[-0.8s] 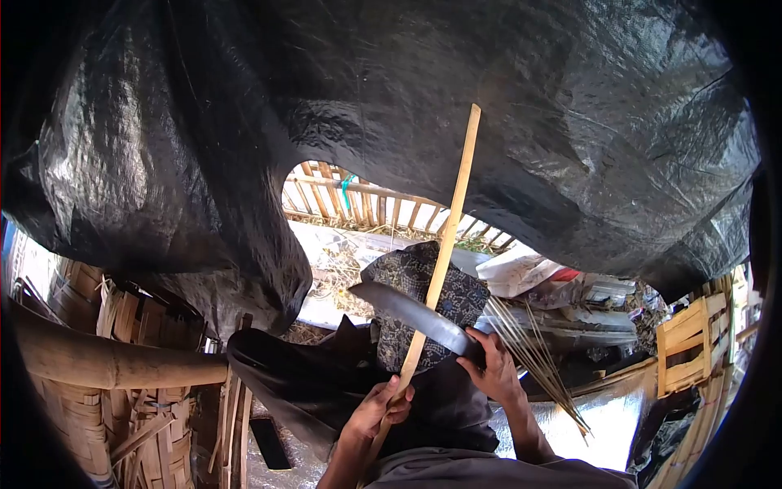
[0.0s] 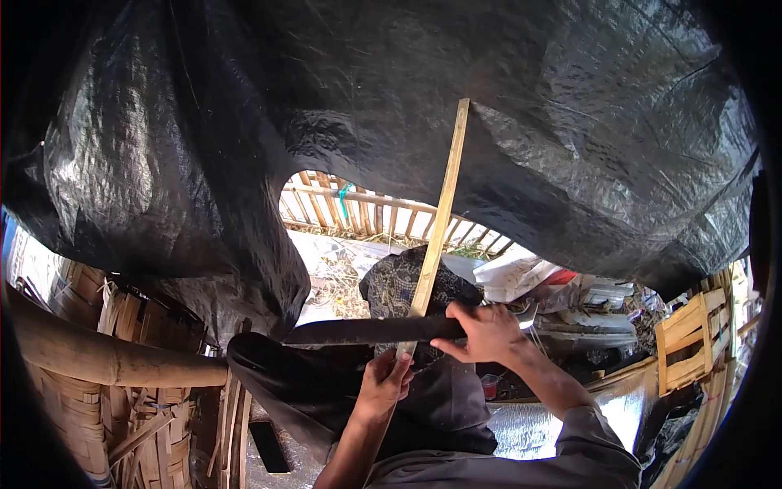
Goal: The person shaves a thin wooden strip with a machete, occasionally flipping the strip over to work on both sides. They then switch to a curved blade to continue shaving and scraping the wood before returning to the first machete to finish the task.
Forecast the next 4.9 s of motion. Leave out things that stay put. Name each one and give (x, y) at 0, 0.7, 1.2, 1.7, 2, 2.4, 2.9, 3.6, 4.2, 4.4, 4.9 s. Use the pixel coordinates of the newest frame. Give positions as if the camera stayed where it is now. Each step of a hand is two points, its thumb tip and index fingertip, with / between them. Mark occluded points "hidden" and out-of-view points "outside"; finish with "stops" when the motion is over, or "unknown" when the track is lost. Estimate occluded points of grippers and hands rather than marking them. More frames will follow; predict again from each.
long thin bamboo strip: (424, 289) (417, 268) (407, 263) (397, 271) (396, 274) (396, 269) stops
dark-bladed machete: (385, 330) (385, 236) (382, 277) (372, 303) (390, 236) (371, 322) (376, 296) (388, 276) (390, 257) (399, 254) (404, 224)
left hand: (409, 353)/(410, 365) (397, 339)/(403, 359) (392, 330)/(395, 355) (385, 328)/(389, 353) (383, 330)/(389, 357) (381, 329)/(384, 358) (381, 328)/(392, 355) (384, 340)/(391, 367) (387, 336)/(392, 358) stops
right hand: (438, 344)/(455, 315) (431, 274)/(437, 272) (433, 294)/(443, 269) (427, 329)/(440, 302) (432, 267)/(446, 251) (429, 320)/(442, 291) (422, 312)/(437, 290) (435, 288)/(456, 271) (438, 294)/(457, 283) (443, 270)/(459, 253) (441, 251)/(464, 242)

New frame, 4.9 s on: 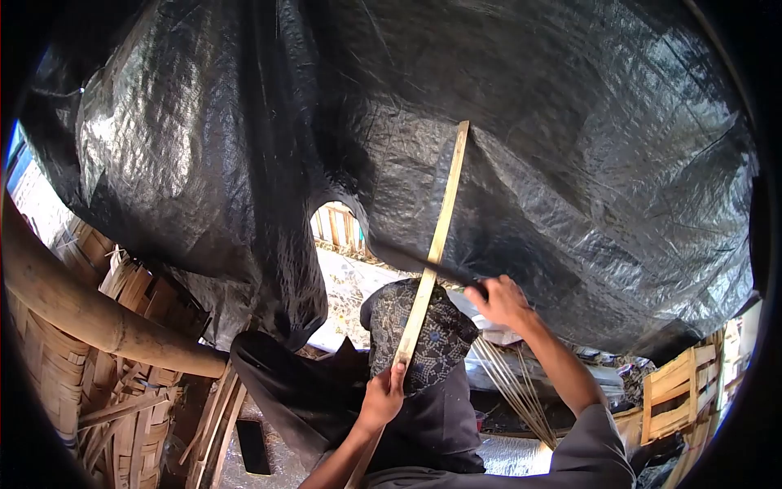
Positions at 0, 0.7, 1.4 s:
long thin bamboo strip: (420, 304) (421, 298) (423, 285)
dark-bladed machete: (430, 265) (447, 280) (410, 333)
right hand: (461, 296)/(482, 291) (462, 300)/(477, 303) (454, 336)/(471, 311)

